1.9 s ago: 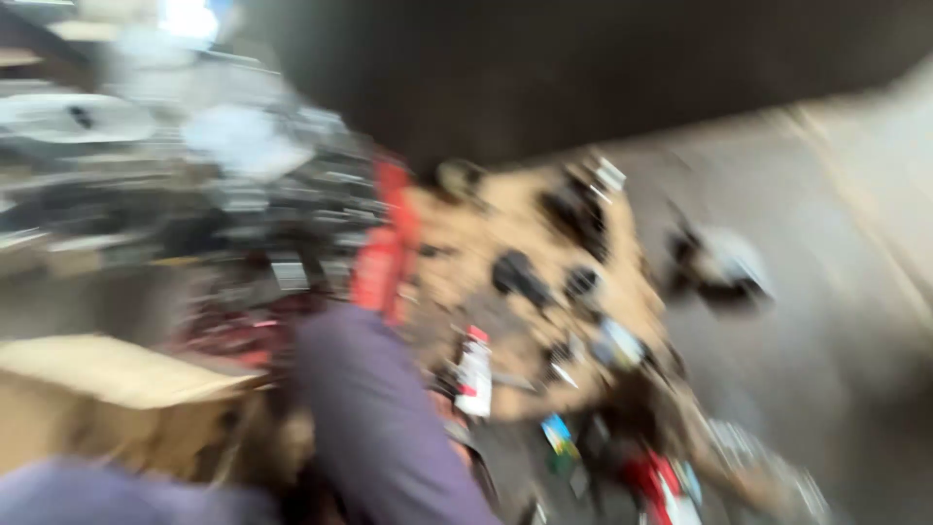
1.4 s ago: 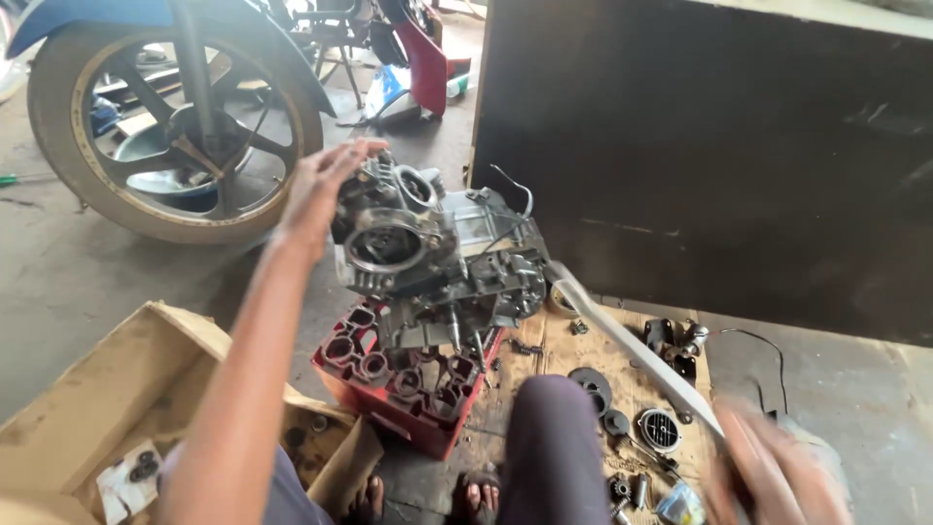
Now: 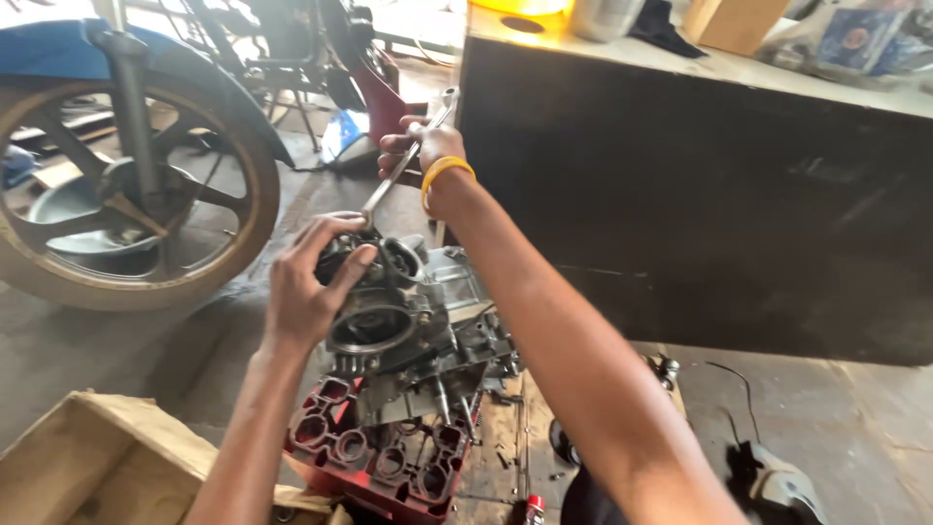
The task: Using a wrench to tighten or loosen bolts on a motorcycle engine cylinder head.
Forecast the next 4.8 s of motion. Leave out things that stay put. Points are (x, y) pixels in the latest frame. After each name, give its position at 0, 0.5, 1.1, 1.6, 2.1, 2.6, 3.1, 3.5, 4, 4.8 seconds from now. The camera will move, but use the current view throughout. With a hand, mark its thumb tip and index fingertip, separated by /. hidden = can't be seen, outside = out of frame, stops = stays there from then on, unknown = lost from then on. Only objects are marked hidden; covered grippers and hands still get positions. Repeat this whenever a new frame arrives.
long steel ring wrench: (410, 155) (462, 203) (448, 184) (401, 146) (436, 155) (405, 153) (409, 142) (438, 240) (438, 152) (402, 284)
motorcycle engine: (401, 328) (407, 329) (403, 325) (412, 321) (409, 323) (396, 311) (401, 300) (403, 291) (412, 289) (424, 294)
left hand: (373, 248)/(360, 226) (378, 244)/(364, 231) (374, 248)/(353, 222) (369, 247)/(358, 226) (378, 257)/(360, 227) (406, 316)/(355, 211) (392, 295)/(352, 215) (381, 289)/(349, 208) (388, 291)/(353, 203) (369, 281)/(349, 205)
right hand: (420, 125)/(410, 117) (489, 179)/(460, 181) (476, 158)/(456, 160) (418, 116)/(397, 110) (458, 126)/(448, 114) (417, 127)/(404, 131) (452, 78)/(427, 88) (497, 223)/(447, 236) (496, 104)/(476, 122) (439, 289)/(400, 274)

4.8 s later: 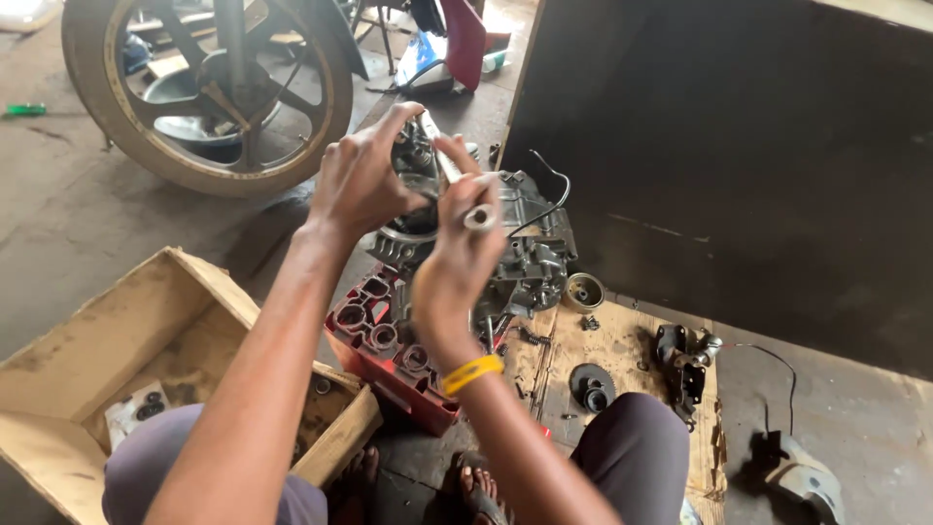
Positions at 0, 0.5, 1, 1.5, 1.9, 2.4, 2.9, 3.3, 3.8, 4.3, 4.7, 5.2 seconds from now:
long steel ring wrench: (452, 169) (505, 70) (476, 63) (475, 65) (494, 62) (502, 75) (482, 76) (495, 79) (508, 89) (508, 113) (489, 167) (533, 112)
motorcycle engine: (474, 236) (464, 230) (470, 234) (464, 228) (468, 233) (466, 229) (464, 231) (463, 231) (462, 229) (450, 232) (446, 232) (452, 238)
left hand: (422, 188)/(413, 105) (425, 181)/(414, 104) (405, 197)/(414, 116) (419, 205)/(409, 120) (438, 219)/(417, 128) (436, 206)/(416, 132) (430, 213)/(412, 135) (449, 224)/(412, 136) (448, 224)/(417, 143) (446, 221)/(413, 144) (438, 221)/(413, 143) (447, 241)/(384, 127)
right hand: (486, 175)/(451, 164) (592, 15)/(561, 35) outside/(516, 24) outside/(531, 14) outside/(548, 10) (607, 1)/(575, 35) (567, 9)/(555, 31) (585, 4)/(558, 34) (622, 18)/(573, 57) (631, 80)/(578, 99) (600, 198)/(546, 197) (642, 112)/(597, 113)

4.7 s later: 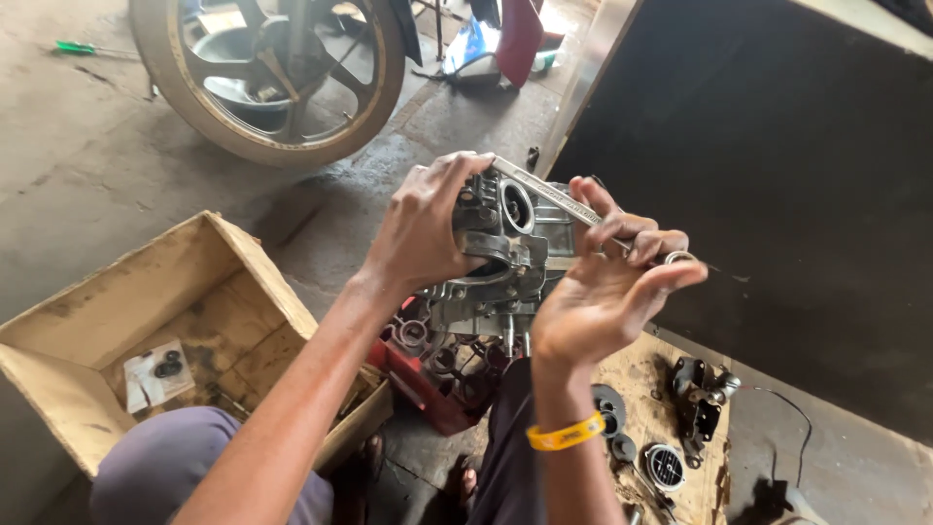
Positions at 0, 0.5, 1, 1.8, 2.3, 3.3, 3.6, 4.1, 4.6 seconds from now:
long steel ring wrench: (580, 211) (636, 159) (666, 241) (569, 177) (469, 293) (582, 173) (552, 226) (437, 304) (572, 217)
motorcycle engine: (503, 258) (508, 265) (529, 254) (518, 252) (526, 247) (536, 247) (525, 255) (538, 254) (529, 251)
left hand: (495, 244)/(486, 160) (499, 265)/(461, 139) (480, 251)/(469, 150) (446, 190)/(450, 137) (449, 193)/(455, 140) (462, 202)/(470, 152) (456, 203)/(471, 162) (450, 199)/(477, 176) (457, 194)/(480, 159)
right hand: (706, 274)/(637, 255) (765, 185)/(711, 175) (798, 273)/(748, 267) (682, 147)/(647, 153) (466, 368)/(469, 358) (644, 160)/(604, 166) (586, 247)/(535, 222) (417, 321)/(437, 261) (592, 224)/(542, 219)

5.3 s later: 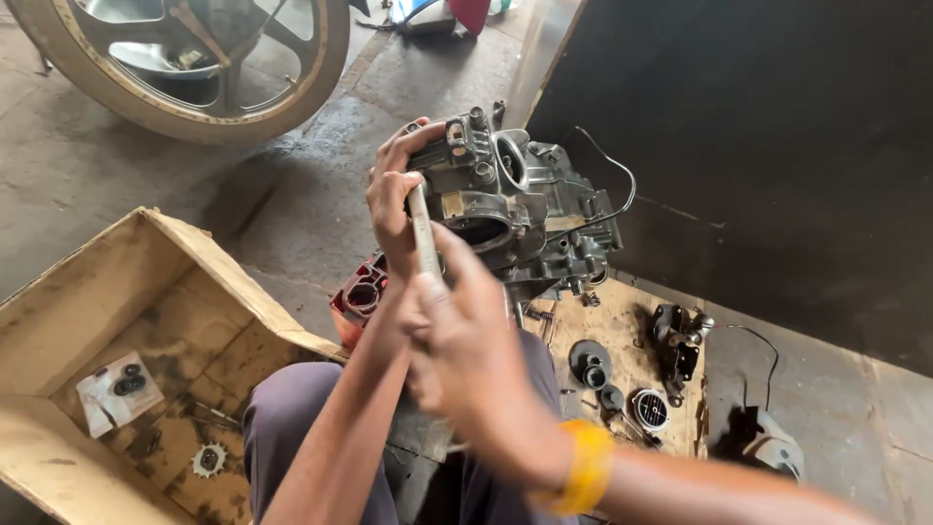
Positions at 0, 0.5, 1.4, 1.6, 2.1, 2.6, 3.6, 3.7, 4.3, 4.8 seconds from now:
long steel ring wrench: (433, 284) (473, 256) (495, 220) (480, 251) (537, 177) (466, 85) (526, 113) (524, 114) (459, 48) (374, 77)
motorcycle engine: (507, 219) (492, 211) (483, 230) (494, 212) (492, 233) (500, 234) (506, 236) (505, 236) (511, 245) (496, 255)
left hand: (410, 185)/(439, 139) (401, 175)/(412, 111) (395, 178)/(413, 119) (398, 176)/(419, 126) (372, 145)/(403, 111) (395, 136)/(422, 123) (414, 150)/(437, 143) (408, 146)/(434, 141) (410, 143)/(434, 130) (409, 150)/(424, 137)
right hand: (419, 280)/(418, 225) (473, 252)/(443, 216) (498, 236)/(481, 240) (467, 264)/(455, 278) (542, 169)/(519, 199) (467, 59)/(488, 76) (563, 127)/(534, 99) (557, 127)/(539, 102) outside (345, 26)/(337, 45)

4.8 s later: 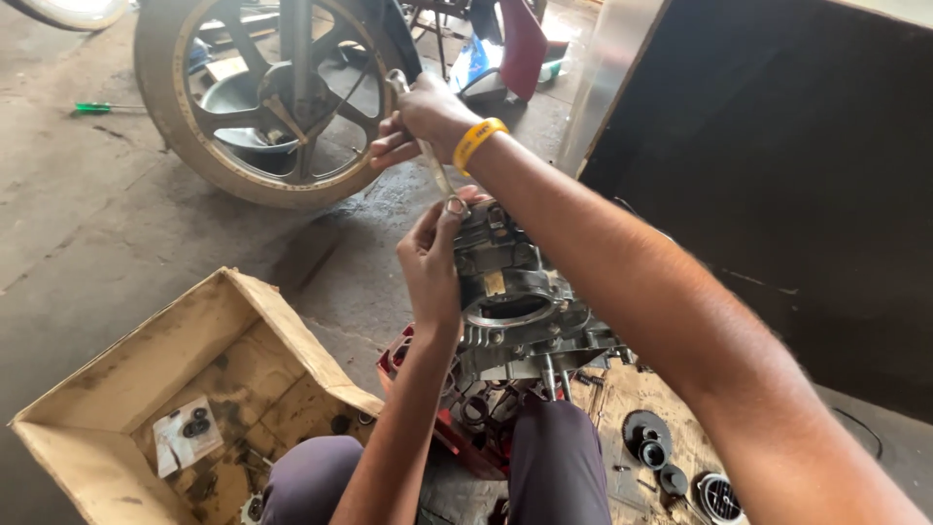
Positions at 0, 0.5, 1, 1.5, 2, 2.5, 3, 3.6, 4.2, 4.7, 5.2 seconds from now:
long steel ring wrench: (424, 140) (403, 153) (425, 148) (425, 151) (428, 150) (569, 156) (528, 145) (460, 131) (543, 151) (422, 157) (435, 149)
left hand: (449, 207)/(464, 194) (445, 213)/(466, 204) (448, 213)/(464, 205) (452, 213)/(474, 206) (447, 214)/(464, 208) (448, 212)/(464, 203) (445, 216)/(465, 196) (444, 219)/(463, 203) (445, 219)/(466, 197) (448, 227)/(476, 200) (452, 225)/(472, 210)
right hand: (400, 100)/(393, 116) (376, 125)/(370, 133) (408, 114)/(405, 117) (404, 112)/(393, 114) (412, 110)/(403, 112) (620, 92)/(589, 105) (580, 78)/(559, 78) (467, 54)/(449, 69) (610, 92)/(587, 94) (382, 106)/(373, 125) (413, 93)/(402, 106)

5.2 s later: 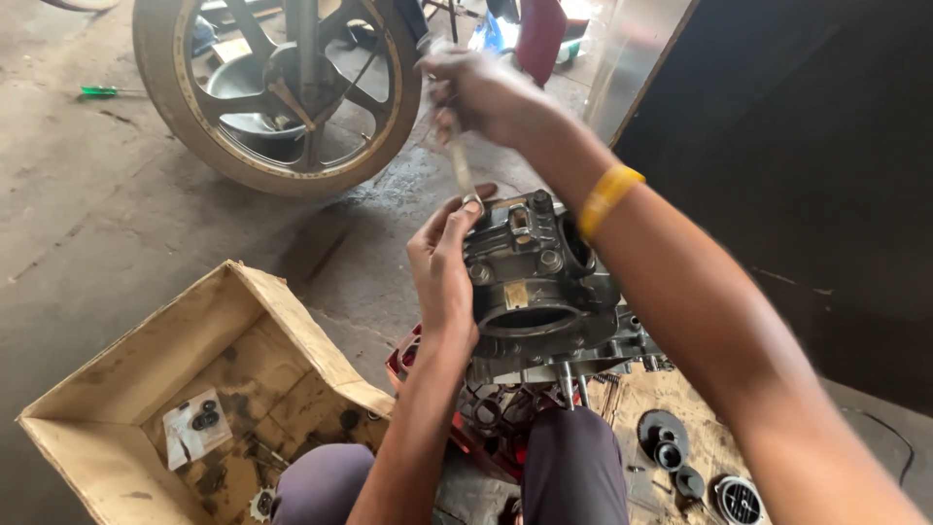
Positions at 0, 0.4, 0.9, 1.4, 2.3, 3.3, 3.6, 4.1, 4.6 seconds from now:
long steel ring wrench: (452, 128) (498, 113) (517, 119) (526, 104) (706, 146) (514, 341) (447, 257) (428, 196) (385, 132)
motorcycle engine: (551, 303) (546, 302) (565, 327) (562, 296) (620, 320) (601, 306) (594, 283) (576, 269) (573, 301)
left hand: (470, 208)/(490, 193) (472, 205)/(492, 197) (605, 280)/(602, 224) (662, 282)/(653, 288) (570, 251)/(531, 229) (536, 234)/(506, 179) (523, 247)/(474, 189) (557, 251)/(496, 205) (556, 238)/(510, 174)
right hand: (430, 69)/(418, 82) (525, 16)/(499, 48) outside/(541, 17) outside/(590, 13) (876, 83)/(845, 108) (374, 490)/(377, 455) (274, 318)/(287, 304) (306, 203)/(307, 190) (288, 61)/(287, 63)

